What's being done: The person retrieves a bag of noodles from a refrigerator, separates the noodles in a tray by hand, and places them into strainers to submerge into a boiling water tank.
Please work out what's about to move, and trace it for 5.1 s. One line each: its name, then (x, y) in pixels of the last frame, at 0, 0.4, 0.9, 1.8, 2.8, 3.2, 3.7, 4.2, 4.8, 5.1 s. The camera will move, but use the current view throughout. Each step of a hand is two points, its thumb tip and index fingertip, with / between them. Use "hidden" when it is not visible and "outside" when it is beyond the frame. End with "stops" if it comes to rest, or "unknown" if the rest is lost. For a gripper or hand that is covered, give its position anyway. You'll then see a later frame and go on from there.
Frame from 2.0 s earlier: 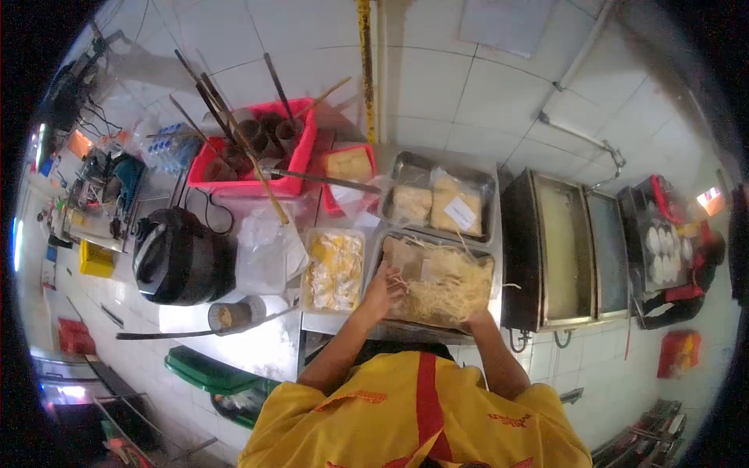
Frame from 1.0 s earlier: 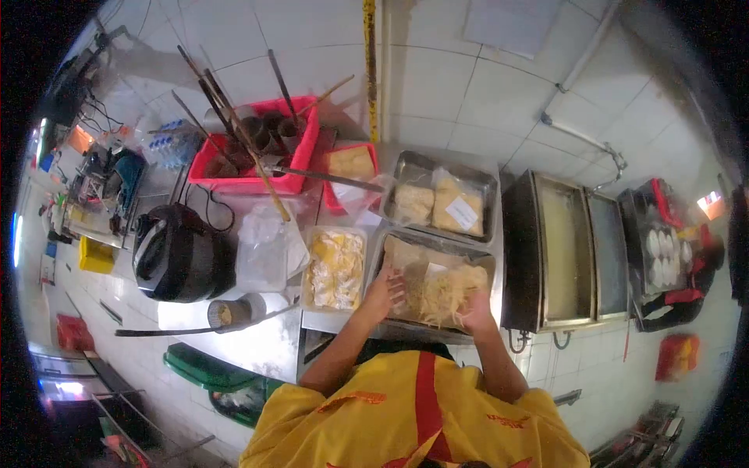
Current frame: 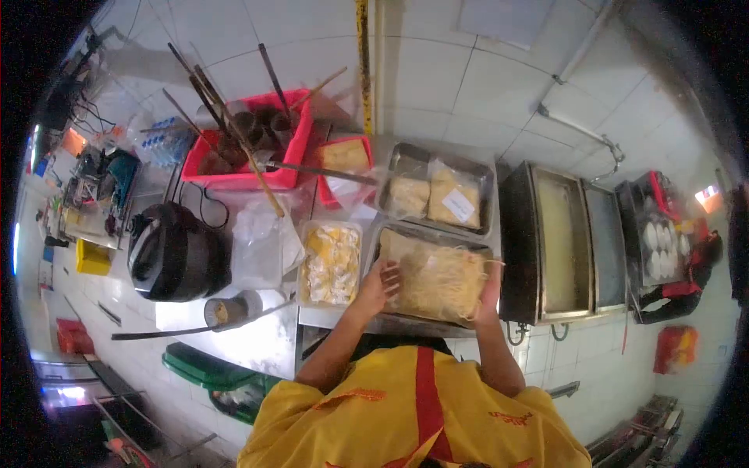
bundle of yellow noodles: (453, 284) (454, 282) (449, 291) (458, 287) (436, 280) (431, 292) (440, 265) (452, 283) (462, 249) (459, 253)
clear labelled plastic noodle bag: (421, 269) (418, 268) (424, 273) (425, 271) (414, 265) (414, 272) (407, 267) (414, 268) (444, 291) (439, 289)
left hand: (381, 258)/(393, 266) (383, 259)/(393, 267) (381, 262)/(392, 267) (381, 262)/(393, 267) (385, 263)/(395, 267) (386, 265)/(398, 267) (383, 263)/(396, 268) (387, 265)/(398, 268) (435, 278)/(437, 259) (429, 266)/(429, 250)
right hand: (498, 260)/(463, 253) (474, 277)/(455, 268) (501, 261)/(460, 260) (494, 268)/(461, 270) (451, 278)/(458, 265) (443, 272)/(449, 267) (478, 248)/(462, 245) (494, 259)/(464, 255) (491, 245)/(469, 238) (519, 239)/(478, 235)

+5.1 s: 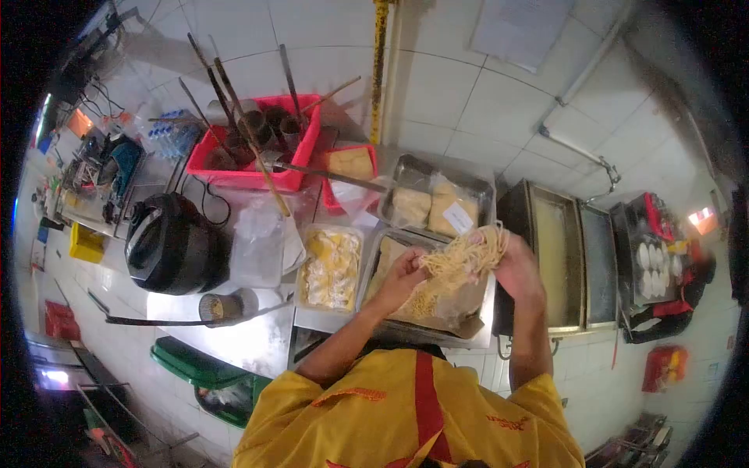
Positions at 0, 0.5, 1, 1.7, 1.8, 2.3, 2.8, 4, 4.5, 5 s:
bundle of yellow noodles: (461, 260) (437, 273) (444, 289) (455, 285) (452, 288) (475, 276) (414, 297) (490, 259) (523, 243) (418, 298)
long-handled noodle strainer: (270, 161) (270, 161) (270, 161) (270, 161) (270, 161) (270, 161) (270, 161) (266, 144) (420, 292) (410, 299)
clear labelled plastic noodle bag: (439, 295) (444, 294) (433, 286) (427, 285) (425, 283) (429, 294) (428, 279) stops
left hand: (430, 272)/(432, 257) (422, 256)/(423, 247) (426, 265)/(430, 256) (422, 266)/(425, 261) (431, 272)/(433, 263) (428, 283)/(427, 275) (395, 290)/(398, 281) (199, 62)/(199, 48) (416, 172)/(425, 161) (441, 231)/(446, 208)
right hand: (520, 247)/(481, 243) (474, 268)/(474, 260) (467, 267)/(469, 267) (477, 249)/(464, 252) (474, 248)/(462, 250) (572, 252)/(528, 228) (438, 310)/(440, 291) (498, 278)/(504, 247) (520, 257)/(552, 199) (416, 305)/(417, 279)

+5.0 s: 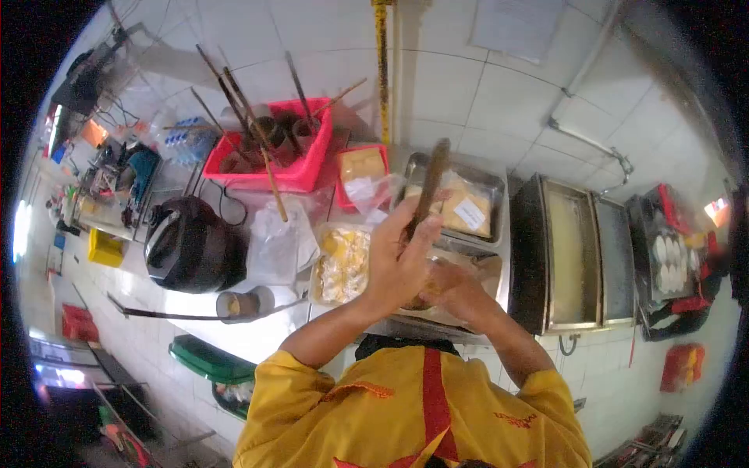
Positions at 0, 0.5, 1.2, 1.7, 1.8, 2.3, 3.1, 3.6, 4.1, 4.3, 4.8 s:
bundle of yellow noodles: (426, 290) (382, 276) (374, 295) (259, 332) (248, 334) (248, 309) (242, 310) hidden hidden hidden hidden
long-handled noodle strainer: (419, 292) (369, 280) (350, 299) (274, 332) (263, 334) (259, 310) (252, 310) (251, 310) (251, 310) (251, 310) (246, 339)
floured yellow wonton: hidden hidden hidden hidden hidden (351, 266) (342, 262) (273, 309) (244, 308) (243, 309) (239, 338)
left hand: (436, 217)/(441, 196) (330, 213)/(326, 186) (307, 243)/(311, 216) (179, 350)/(183, 314) (178, 349)/(181, 320) (190, 327)/(195, 303) (191, 311)/(201, 290) (190, 312)/(199, 290) (190, 311)/(201, 290) (187, 314)/(198, 294) (174, 348)/(183, 329)
right hand: (423, 297)/(425, 272) (395, 272)/(406, 243) (373, 289)/(377, 286) (345, 271)/(348, 265) (348, 274)/(349, 266) (355, 265)/(361, 263) (348, 254)/(352, 254) (288, 294)/(293, 287) (333, 281)/(335, 272) (334, 279)/(337, 273) (346, 254)/(344, 247)

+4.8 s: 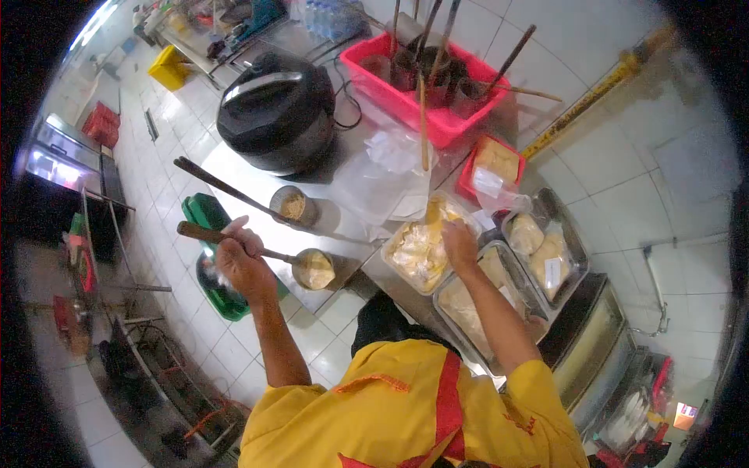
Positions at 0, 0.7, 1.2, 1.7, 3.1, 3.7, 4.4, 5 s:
long-handled noodle strainer: (314, 269) (301, 274) (297, 274) (290, 274) (277, 269) (499, 441) (575, 449) (582, 428)
long-handled noodle strainer: (291, 205) (291, 205) (291, 205) (291, 205) (287, 217) (481, 342) (576, 423) (564, 393)
floured yellow wonton: (318, 273) (303, 277) (300, 276) (292, 277) (276, 273) (494, 440) (577, 449) (582, 427)
floured yellow wonton: hidden (437, 212) (438, 212) (347, 199) (283, 222) (533, 421) (574, 460) (585, 432)
left hand: (222, 243)/(243, 218) (200, 242)/(230, 219) (203, 246)/(230, 222) (204, 245)/(232, 222) (217, 197)/(227, 201) (535, 441)/(521, 443) (616, 448)/(607, 445) (612, 412)/(604, 413)
right hand: (444, 234)/(446, 226) (445, 214)/(450, 208) (447, 209)/(453, 208) (360, 197)/(359, 195) (489, 278)/(483, 269) (529, 460)/(529, 448) (349, 445)/(341, 444) outside

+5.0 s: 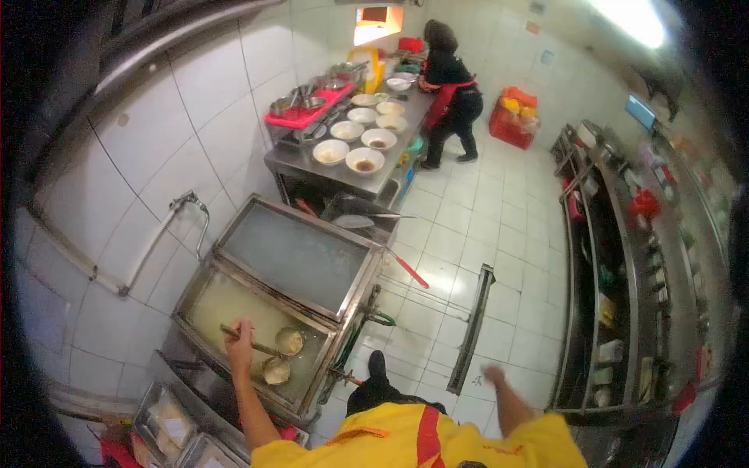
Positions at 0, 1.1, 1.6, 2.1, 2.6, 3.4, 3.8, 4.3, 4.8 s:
long-handled noodle strainer: (276, 371) hidden (283, 325) (264, 357) (264, 363) (265, 360) (266, 359) (282, 336) (293, 334)
long-handled noodle strainer: (289, 342) hidden (295, 297) (272, 335) (269, 343) (266, 343) (271, 333) (287, 307) (291, 302)
thin metal tongs: (390, 216) hidden (399, 172) (272, 277) (286, 335) (289, 315) (407, 189) (371, 203) (371, 203)

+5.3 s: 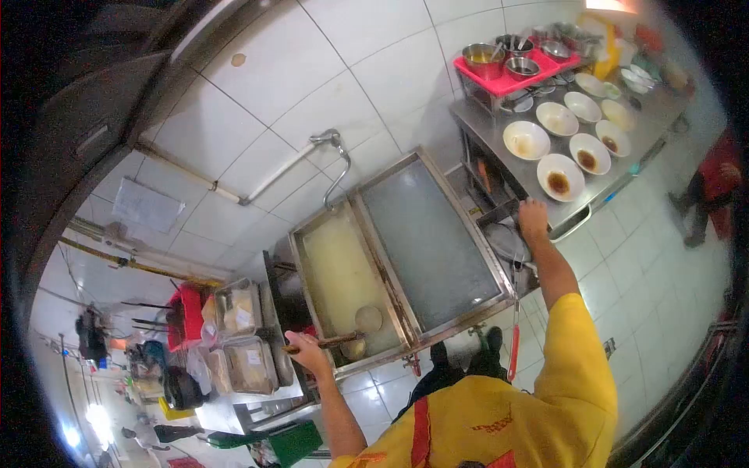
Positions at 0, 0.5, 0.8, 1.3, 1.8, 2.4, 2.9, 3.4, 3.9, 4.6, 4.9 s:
long-handled noodle strainer: (352, 346) (354, 345) (354, 345) (354, 350) (351, 354) (346, 357) (341, 359) (332, 362) hidden hidden hidden
long-handled noodle strainer: (369, 319) (369, 319) (369, 318) (369, 321) (366, 329) (361, 331) (359, 333) (348, 337) (338, 340) stops
thin metal tongs: (521, 262) (521, 262) (521, 262) (540, 273) (533, 288) (561, 296) (540, 294) (480, 337) (350, 352) (354, 332) (354, 337)
left hand: (286, 332)/(301, 342) (286, 332)/(301, 344) (286, 332)/(302, 344) (285, 331)/(300, 339) (286, 323)/(297, 327) (285, 321)/(300, 329) (288, 317)/(302, 330) (290, 325)/(305, 334) (307, 332)/(316, 345) (307, 331)/(315, 341) (308, 331)/(317, 336)
right hand: (522, 210)/(524, 207) (515, 214)/(518, 213) (518, 207)/(520, 206) (545, 270)/(559, 261) (545, 292)/(555, 287) (579, 282)/(576, 285) (547, 275)/(550, 278) (491, 286)/(492, 288) (365, 344)/(368, 339) (368, 327)/(372, 324) (364, 329)/(369, 325)

